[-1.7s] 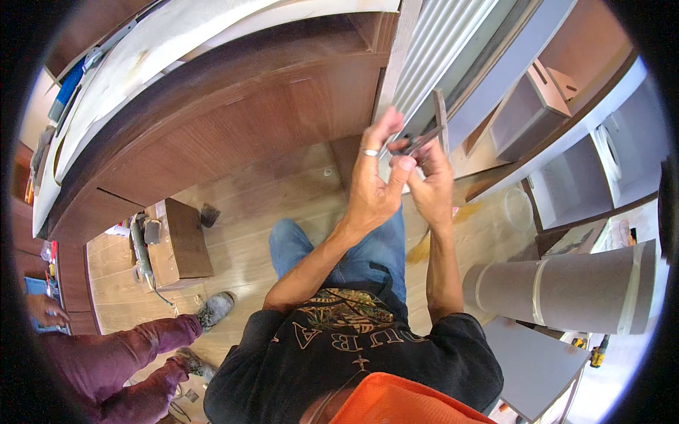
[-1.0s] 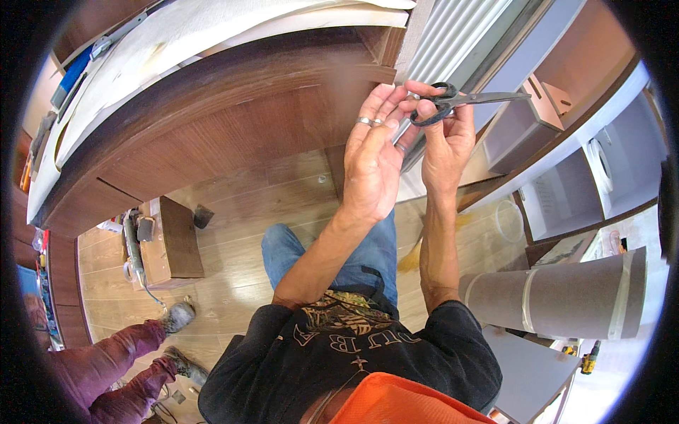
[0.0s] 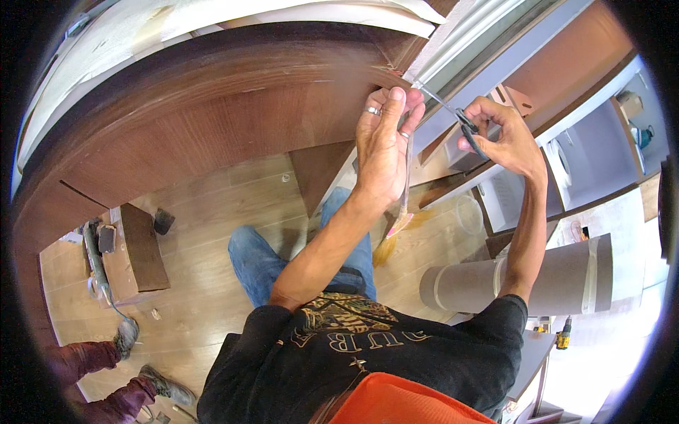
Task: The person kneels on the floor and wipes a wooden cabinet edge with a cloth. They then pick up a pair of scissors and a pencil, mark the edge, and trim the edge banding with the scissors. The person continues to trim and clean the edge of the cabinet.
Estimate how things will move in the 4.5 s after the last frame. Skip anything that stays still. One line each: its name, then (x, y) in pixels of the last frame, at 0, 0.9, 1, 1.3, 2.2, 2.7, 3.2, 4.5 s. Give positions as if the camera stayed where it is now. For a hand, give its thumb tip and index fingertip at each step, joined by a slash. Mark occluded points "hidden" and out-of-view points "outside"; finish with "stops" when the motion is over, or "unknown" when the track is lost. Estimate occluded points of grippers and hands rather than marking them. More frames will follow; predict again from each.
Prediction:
black-handled scissors: (456, 114) (442, 110) (441, 111) (460, 115) (453, 110) (443, 103) stops
right hand: (459, 143)/(468, 129) (462, 137)/(461, 123) (462, 136)/(461, 123) (458, 139)/(464, 123) (452, 136)/(461, 118) (454, 129)/(460, 116) (455, 128)/(461, 116) (455, 123)/(465, 112)

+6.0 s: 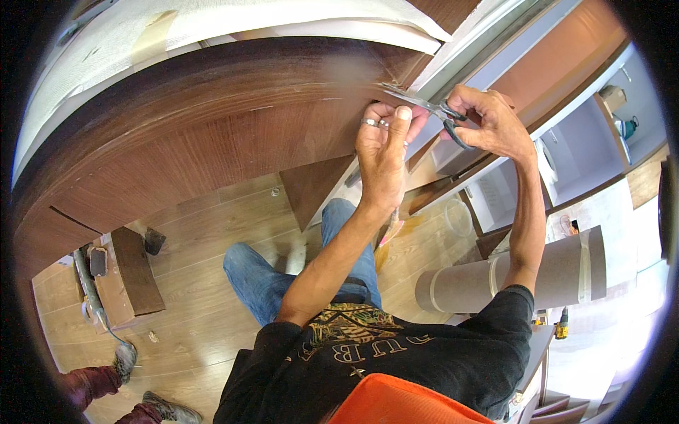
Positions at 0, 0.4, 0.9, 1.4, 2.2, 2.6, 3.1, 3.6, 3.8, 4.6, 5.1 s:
black-handled scissors: (433, 109) (482, 110) (491, 87) (461, 78) (442, 85) (443, 87) (491, 89) (439, 82) (431, 79) (438, 79) (434, 134)
brown wood-grain edge banding strip: (378, 93) (383, 92) (397, 95) (389, 91) (390, 92) (391, 94) (397, 97) (384, 93) stops
left hand: (403, 109)/(402, 111) (402, 109)/(404, 111) (412, 114)/(415, 114) (402, 113)/(415, 115) (402, 113)/(418, 115) (401, 113)/(419, 117) (412, 120)/(426, 125) (399, 112)/(407, 115) (398, 113)/(405, 113) (395, 107)/(399, 110) (394, 112)/(397, 117)
right hand: (451, 130)/(459, 117) (489, 142)/(495, 126) (519, 114)/(528, 91) (484, 101)/(513, 84) (463, 104)/(503, 82) (464, 101)/(496, 83) (505, 131)/(502, 108) (428, 97)/(439, 65) (423, 96)/(437, 63) (432, 96)/(448, 70) (432, 160)/(435, 143)

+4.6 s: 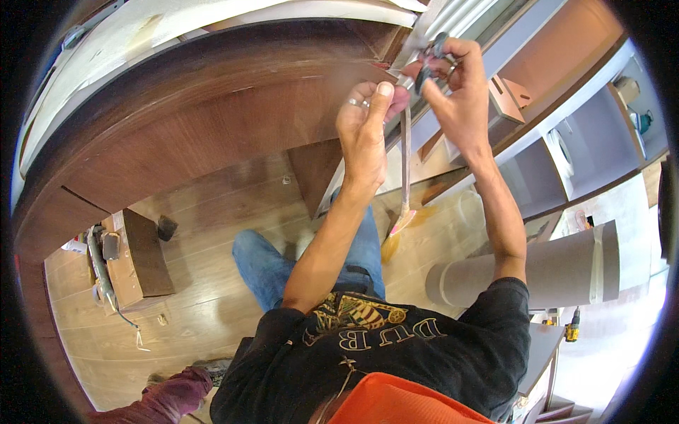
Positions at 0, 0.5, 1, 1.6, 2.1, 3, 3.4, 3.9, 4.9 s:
black-handled scissors: (426, 55) (429, 114) (412, 92) (406, 97) (421, 93) (426, 103) (430, 100) (424, 97) (421, 99)
right hand: (421, 73)/(436, 46) (428, 140)/(432, 124) (422, 124)/(429, 103) (406, 126)/(419, 111) (414, 120)/(420, 104) (423, 135)/(438, 110) (441, 130)/(451, 107) (432, 125)/(446, 102) (437, 123)/(446, 105)

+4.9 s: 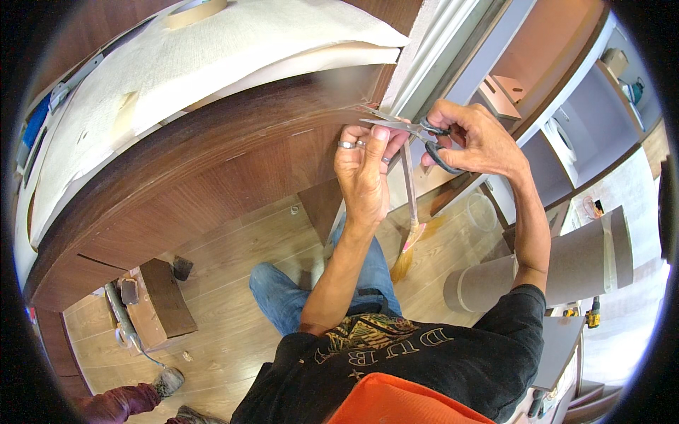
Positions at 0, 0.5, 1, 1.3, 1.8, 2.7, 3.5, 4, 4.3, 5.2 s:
black-handled scissors: (416, 129) (418, 129) (419, 126) (419, 125) (418, 124) (413, 123) (408, 121) (410, 122) (410, 122) (481, 107)
right hand: (435, 153)/(442, 132) (430, 156)/(447, 132) (434, 151)/(449, 127) (435, 149)/(451, 126) (434, 149)/(449, 125) (425, 150)/(446, 125) (422, 149)/(443, 125) (424, 147)/(441, 126) (422, 148)/(439, 125) (503, 141)/(513, 114)

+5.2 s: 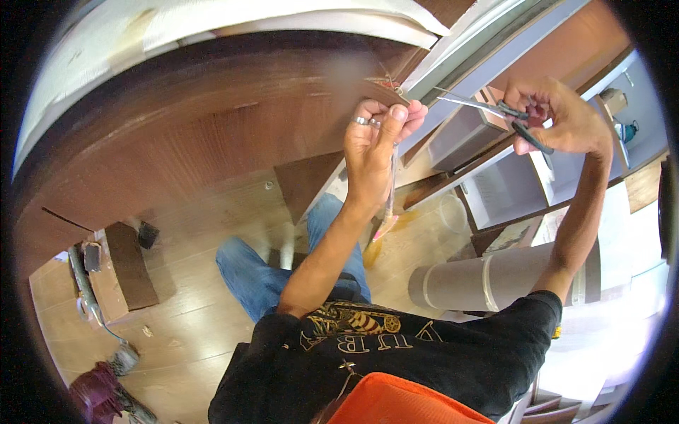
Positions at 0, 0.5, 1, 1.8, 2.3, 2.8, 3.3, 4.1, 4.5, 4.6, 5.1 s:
black-handled scissors: (494, 110) (467, 78) (454, 78) (444, 86) (453, 88) (442, 87) (450, 86) (428, 72) (437, 73) (459, 84) (429, 144)
left hand: (399, 109)/(396, 110) (399, 109)/(407, 112) (403, 114)/(413, 117) (405, 116)/(414, 118) (404, 114)/(413, 116) (403, 114)/(414, 114) (405, 113)/(414, 115) (392, 109)/(402, 111) (394, 109)/(402, 111) (394, 111)/(400, 114) (388, 112)/(397, 118)
right hand: (510, 145)/(522, 123) (492, 106)/(506, 78) (476, 99)/(506, 82) (463, 111)/(505, 90) (472, 109)/(493, 82) (466, 101)/(493, 93) (481, 121)/(495, 89) (419, 96)/(425, 61) (436, 87)/(450, 61) (442, 108)/(453, 87) (422, 166)/(428, 151)

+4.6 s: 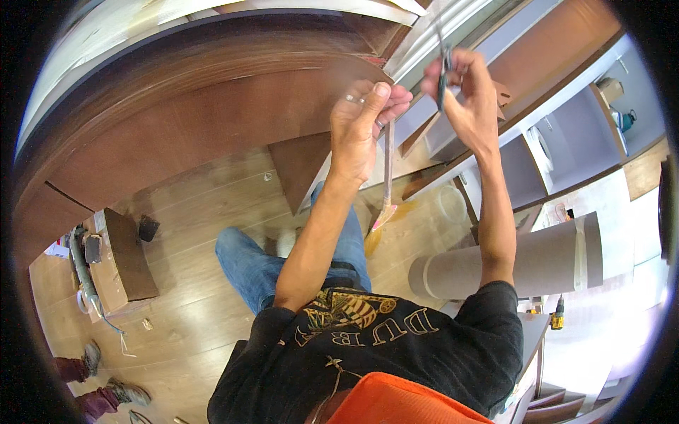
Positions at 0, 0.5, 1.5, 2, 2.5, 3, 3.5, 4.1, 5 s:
black-handled scissors: (443, 61) (418, 121) (436, 113) (433, 112) (410, 96) (401, 94) (395, 97) (441, 85) (394, 62)
brown wood-grain edge banding strip: (367, 70) (362, 71) (362, 70) (360, 70) (359, 71) (356, 72) (358, 72) (357, 68) (354, 60)
left hand: (380, 85)/(388, 90) (374, 87)/(384, 94) (377, 86)/(385, 98) (376, 88)/(384, 98) (377, 87)/(384, 94) (378, 87)/(383, 90) (376, 85)/(380, 89) (372, 97)/(370, 83) (352, 64)/(356, 56)
right hand: (428, 85)/(438, 64) (413, 142)/(419, 128) (441, 142)/(448, 127) (438, 138)/(446, 127) (419, 128)/(430, 114) (409, 125)/(425, 109) (395, 123)/(410, 115) (416, 94)/(420, 89) (365, 65)/(396, 59)

